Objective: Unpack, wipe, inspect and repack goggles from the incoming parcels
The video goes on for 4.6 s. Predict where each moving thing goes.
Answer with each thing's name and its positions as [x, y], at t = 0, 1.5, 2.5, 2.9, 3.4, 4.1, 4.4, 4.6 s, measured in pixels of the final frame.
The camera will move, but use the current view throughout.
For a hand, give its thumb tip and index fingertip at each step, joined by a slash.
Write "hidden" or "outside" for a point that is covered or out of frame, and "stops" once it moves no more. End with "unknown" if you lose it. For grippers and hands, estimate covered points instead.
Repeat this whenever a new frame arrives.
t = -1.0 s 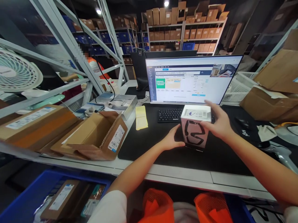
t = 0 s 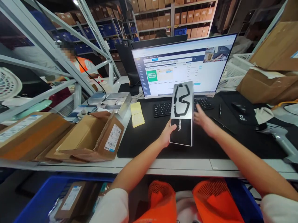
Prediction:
silver box sleeve with goggles picture: [182, 100] [122, 104] [151, 128] [157, 134] [121, 127] [125, 124] [122, 126] [122, 126]
open inner box tray: [182, 131] [180, 130] [189, 130] [191, 128] [191, 127] [195, 129] [199, 125] [200, 123]
black goggles pouch: [181, 130] [179, 128] [187, 125] [187, 125] [187, 125] [191, 126] [192, 122] [195, 121]
left hand: [176, 124]/[176, 117] [125, 109]/[122, 107] [139, 119]/[133, 113] [165, 144]/[163, 124] [114, 131]/[104, 120] [142, 131]/[134, 123] [201, 140]/[202, 128] [205, 134]/[204, 125]
right hand: [200, 109]/[191, 103] [187, 140]/[184, 124] [193, 135]/[192, 123] [193, 135]/[192, 123] [193, 136]/[192, 123] [200, 140]/[199, 118] [200, 132]/[206, 107] [199, 131]/[207, 106]

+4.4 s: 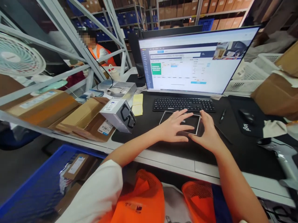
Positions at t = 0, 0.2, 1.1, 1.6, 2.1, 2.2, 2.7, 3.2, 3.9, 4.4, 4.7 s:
open inner box tray: [181, 125] [183, 123] [178, 118] [168, 117] stops
black goggles pouch: [183, 122] [186, 121] [157, 106] [149, 114] [149, 121] [141, 122] stops
white illustrated card: hidden hidden [173, 120] [165, 120] stops
small white and pink packet: hidden hidden hidden hidden hidden hidden [172, 127] [168, 126] [174, 123] [192, 118] [183, 127]
left hand: [186, 141]/[191, 130] [193, 136]/[194, 128] [153, 109]/[151, 102] [144, 108]/[148, 106] [156, 115]/[157, 109] [163, 121]/[165, 113] [167, 135]/[170, 121] [169, 128]/[167, 128] [166, 127]/[168, 121] [170, 129]/[169, 126] [171, 134]/[168, 133]
right hand: [190, 133]/[201, 110] [189, 133]/[202, 109] [190, 133]/[197, 112] [197, 130]/[193, 129] [197, 132]/[196, 131] [196, 133]/[196, 131] [173, 129]/[176, 131] [178, 134]/[180, 137] [178, 125]/[178, 129] [199, 115]/[199, 118] [188, 128]/[188, 131]

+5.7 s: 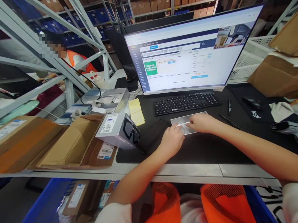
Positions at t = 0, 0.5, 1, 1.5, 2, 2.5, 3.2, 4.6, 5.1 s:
white illustrated card: [184, 128] [183, 125] [244, 101] [237, 115] stops
left hand: [184, 137]/[182, 136] [185, 138]/[182, 139] [184, 139]/[183, 140] [185, 139]/[183, 141] [190, 141]/[188, 131] [189, 139]/[184, 133] [188, 139]/[182, 137] stops
right hand: [187, 124]/[193, 126] [185, 127]/[192, 129] [250, 105]/[252, 113] [206, 125]/[204, 127] [196, 120]/[196, 122] [192, 126]/[194, 131] [190, 124]/[193, 127] [183, 128]/[190, 129] [195, 124]/[195, 128]

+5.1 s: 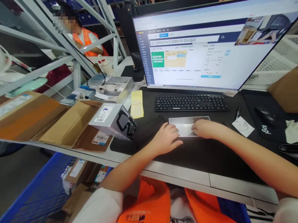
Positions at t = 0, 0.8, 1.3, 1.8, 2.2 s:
left hand: [183, 143]/[178, 139] [181, 136]/[183, 134] [179, 134]/[182, 127] [174, 129]/[178, 129] [181, 135]/[181, 131]
right hand: [194, 129]/[194, 132] [191, 124]/[188, 121] [193, 129]/[189, 125] [191, 131]/[189, 128] [191, 129]/[193, 124]

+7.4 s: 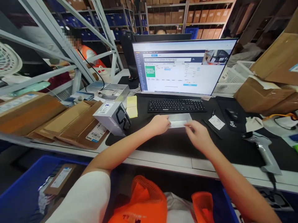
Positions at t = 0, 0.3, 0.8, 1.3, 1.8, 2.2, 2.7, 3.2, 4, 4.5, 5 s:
left hand: [168, 124]/[168, 126] [170, 130]/[164, 132] [176, 133]/[170, 130] [178, 134]/[169, 133] [176, 133]/[173, 132] [169, 121]/[172, 118] [169, 125]/[171, 124] [175, 123]/[176, 124] [179, 125]/[174, 126] [180, 130]/[175, 130] [184, 123]/[181, 127]
right hand: [185, 127]/[182, 127] [173, 126]/[175, 127] [176, 125]/[172, 126] [177, 129]/[177, 126] [182, 128]/[179, 127] [177, 122]/[173, 123] [177, 123]/[175, 124] [177, 125]/[173, 125] [178, 127]/[175, 125] [182, 118]/[179, 116] [191, 117]/[187, 116]

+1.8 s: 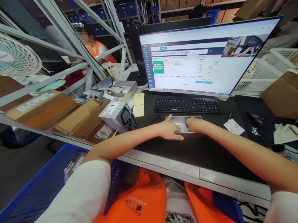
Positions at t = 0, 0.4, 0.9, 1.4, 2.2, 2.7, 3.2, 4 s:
left hand: [184, 139]/[180, 135] [176, 124]/[180, 121] [176, 128]/[179, 126] [183, 126]/[184, 126] [187, 129]/[182, 129] [189, 135]/[183, 133] [194, 128]/[190, 131] [187, 130]/[197, 132]
right hand: [191, 132]/[187, 130] [186, 124]/[182, 125] [186, 126]/[184, 126] [185, 128]/[181, 128] [186, 130]/[184, 127] [191, 121]/[188, 119] [202, 120]/[198, 118] [201, 121]/[197, 118]

